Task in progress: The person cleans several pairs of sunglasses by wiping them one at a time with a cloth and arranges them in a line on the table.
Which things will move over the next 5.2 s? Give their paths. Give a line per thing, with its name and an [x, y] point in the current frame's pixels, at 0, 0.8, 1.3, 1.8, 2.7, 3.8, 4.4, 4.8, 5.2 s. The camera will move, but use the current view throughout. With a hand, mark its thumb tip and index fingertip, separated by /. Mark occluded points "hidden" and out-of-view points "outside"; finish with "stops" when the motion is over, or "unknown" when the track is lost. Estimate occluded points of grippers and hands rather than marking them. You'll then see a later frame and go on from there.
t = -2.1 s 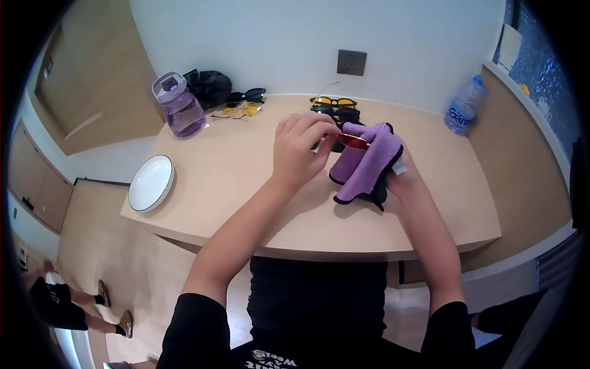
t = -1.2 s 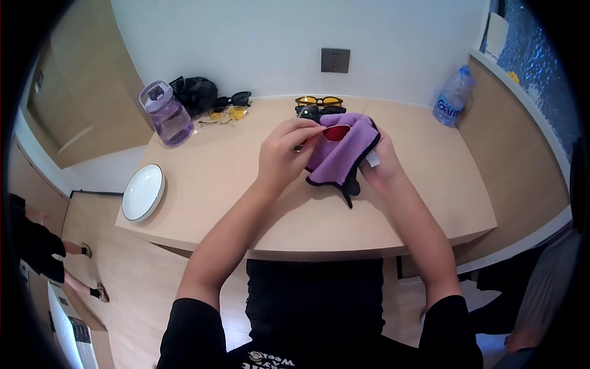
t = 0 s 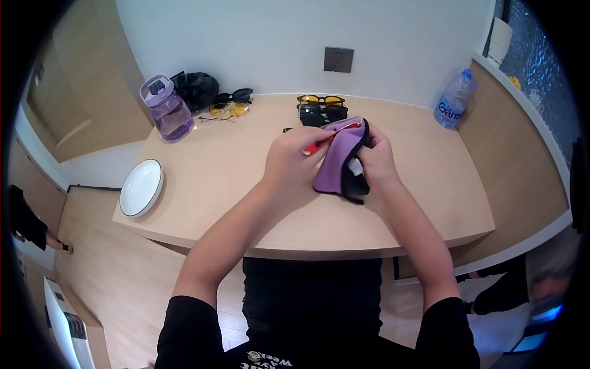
purple and black cleaning cloth: [343, 161] [350, 156] [336, 173] [337, 171] [335, 169] [378, 139] [351, 151] [347, 154] [366, 147]
red-lens metal sunglasses: [330, 137] [337, 133] [336, 131] [320, 121] [317, 125] [311, 129] [330, 140] [334, 146] [328, 139]
left hand: [327, 143]/[331, 132] [334, 142]/[334, 144] [333, 142]/[332, 143] [316, 122]/[321, 125] [320, 126]/[326, 123] [315, 123]/[322, 120] [333, 140]/[338, 129] [331, 152]/[337, 143] [329, 140]/[336, 138]
right hand: [347, 138]/[345, 125] [358, 132]/[352, 123] [337, 148]/[330, 140] [336, 147]/[327, 135] [344, 138]/[336, 131] [400, 116]/[395, 108] [353, 139]/[348, 135] [348, 146]/[347, 135] [377, 124]/[372, 114]

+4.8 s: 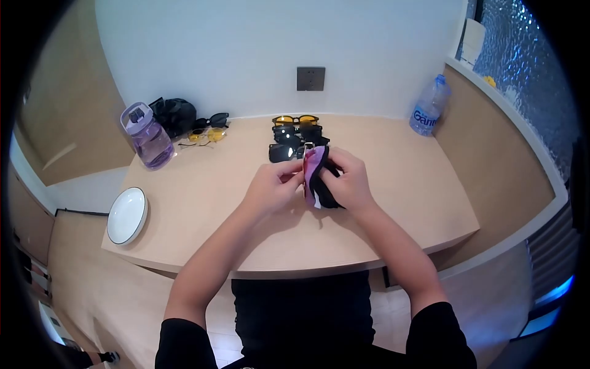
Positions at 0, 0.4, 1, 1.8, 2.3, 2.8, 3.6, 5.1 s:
purple and black cleaning cloth: [320, 175] [339, 165] [328, 175] [318, 179] [332, 168] [357, 155] [364, 153] [368, 147]
red-lens metal sunglasses: [307, 168] [300, 162] [308, 175] [306, 161] [310, 155] [299, 165] [294, 172] [298, 172]
left hand: [304, 174]/[310, 164] [301, 163]/[309, 159] [307, 173]/[317, 170] [301, 171]/[304, 167] [309, 170]/[313, 161] [293, 164]/[298, 167] [292, 172]/[293, 148] [296, 176]/[298, 170]
right hand: [321, 167]/[319, 156] [348, 143]/[343, 133] [335, 149]/[329, 143] [315, 164]/[312, 157] [342, 142]/[336, 137] [376, 131]/[368, 126] [385, 128]/[377, 125] [390, 127]/[380, 121]

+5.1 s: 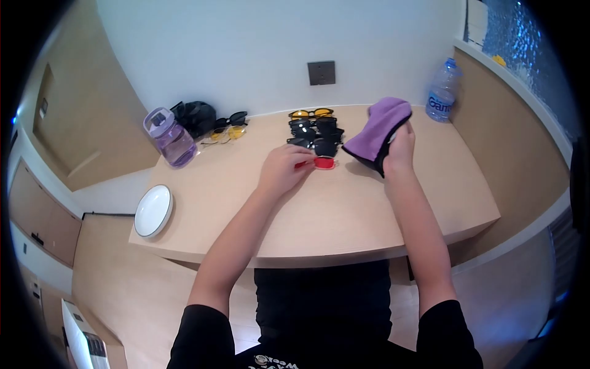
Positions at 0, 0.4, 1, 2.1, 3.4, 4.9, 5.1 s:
purple and black cleaning cloth: [379, 134] [376, 131] [359, 137] [333, 170] [340, 161] [337, 175] [337, 175]
clear-lens wire-frame glasses: [215, 142] [215, 142] [224, 141] [310, 142] [310, 152] [280, 141] [270, 140]
left hand: [311, 166]/[312, 161] [242, 138]/[242, 125] [219, 147]/[223, 138] [321, 159]/[313, 127] [308, 150]/[317, 147] [284, 131]/[295, 142] [271, 128]/[287, 140]
right hand: [399, 113]/[388, 107] [401, 115]/[380, 105] [383, 119]/[363, 111] [331, 144]/[326, 137] [344, 137]/[332, 134] [335, 142]/[323, 152] [337, 145]/[326, 151]

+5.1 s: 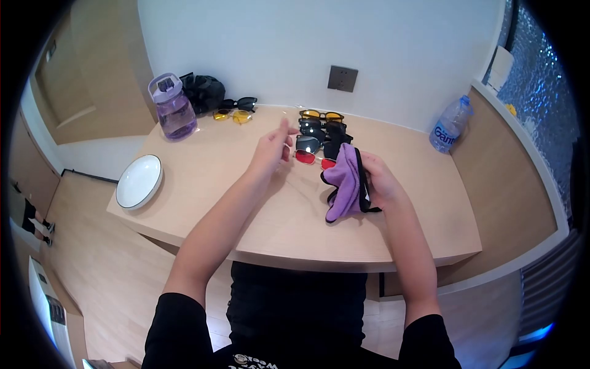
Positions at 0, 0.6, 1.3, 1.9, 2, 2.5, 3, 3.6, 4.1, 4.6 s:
purple and black cleaning cloth: [348, 183] [322, 174] [366, 167] [381, 162] [368, 162] [342, 178] [337, 190] [342, 177] stops
clear-lens wire-frame glasses: [290, 134] [293, 133] [320, 148] [309, 129] [305, 123] [337, 146] [339, 147] [352, 139] stops
left hand: [289, 121]/[299, 136] [282, 126]/[306, 139] [318, 141]/[313, 135] [310, 133]/[302, 122] [307, 130]/[293, 114] [330, 161]/[335, 135] [324, 164]/[344, 148] [329, 166]/[344, 137] [329, 154]/[337, 134] [318, 139]/[324, 137]
right hand: [354, 154]/[341, 157] [324, 167]/[320, 150] [386, 136]/[379, 130] [406, 137]/[398, 130] [386, 138]/[370, 134] [349, 147]/[339, 158] [340, 155]/[334, 161] [350, 149]/[343, 148] [357, 147]/[349, 135] [350, 151]/[348, 137]

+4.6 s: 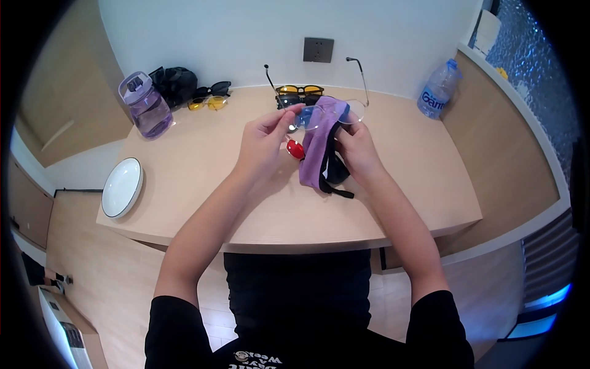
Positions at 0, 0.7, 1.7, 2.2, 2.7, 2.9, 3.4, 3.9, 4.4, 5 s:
purple and black cleaning cloth: [323, 148] [328, 149] [319, 160] [372, 124] [344, 140] [347, 145] [353, 137] [378, 117] [399, 127] [394, 130]
red-lens metal sunglasses: [290, 143] [290, 143] [290, 143] [290, 143] [290, 143] [290, 143] [290, 143] [290, 143] [302, 133] [301, 126]
clear-lens wire-frame glasses: [329, 113] [295, 120] [283, 121] [259, 122] [371, 92] [372, 102] [302, 153] [305, 162] [307, 131] [299, 122]
left hand: [293, 114]/[300, 111] [270, 104]/[285, 107] [298, 121]/[305, 108] [260, 126]/[265, 118] [343, 100]/[344, 95] [345, 114]/[343, 102] [271, 145]/[278, 132] [274, 160]/[290, 150] [296, 167]/[306, 140] [304, 153]/[304, 130]
right hand: [330, 123]/[327, 108] [342, 117]/[331, 115] [324, 138]/[312, 133] [392, 101]/[384, 90] [346, 115]/[351, 97] [354, 111]/[351, 105] [369, 108]/[365, 101] [403, 89]/[398, 84] [409, 108]/[403, 105] [409, 120]/[396, 106]

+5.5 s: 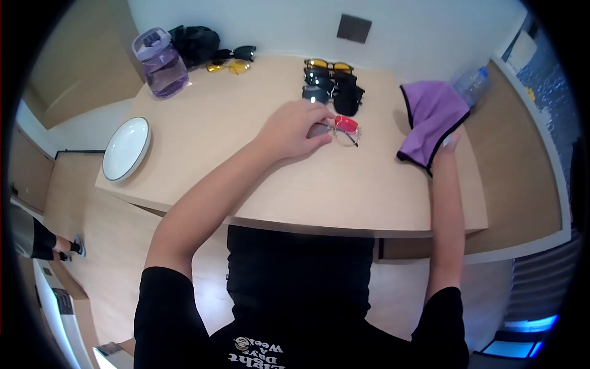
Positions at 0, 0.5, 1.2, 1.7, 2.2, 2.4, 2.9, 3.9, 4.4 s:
purple and black cleaning cloth: [431, 120] [426, 120] [414, 119] [398, 91] [353, 119] [351, 121] [364, 120] [361, 125] [369, 128]
red-lens metal sunglasses: [335, 121] [339, 107] stops
clear-lens wire-frame glasses: [334, 134] [345, 123] stops
yellow-lens metal sunglasses: [228, 66] [228, 66] [236, 73] [293, 55] [321, 87] [310, 81] [265, 62] [306, 95] [308, 103]
left hand: [329, 139]/[329, 121] [324, 121]/[327, 101] [229, 69]/[236, 61] [303, 47]/[310, 47] [327, 86]/[332, 87] [316, 79]/[324, 78] [268, 53]/[272, 49] [319, 91]/[318, 97] [320, 100]/[316, 113]
right hand: [458, 112]/[444, 97] [452, 112]/[435, 96] [441, 111]/[422, 97] [422, 81]/[396, 70] [354, 101]/[351, 89] [351, 102]/[349, 90] [373, 91]/[371, 83] [371, 99]/[361, 93] [377, 96]/[365, 92]

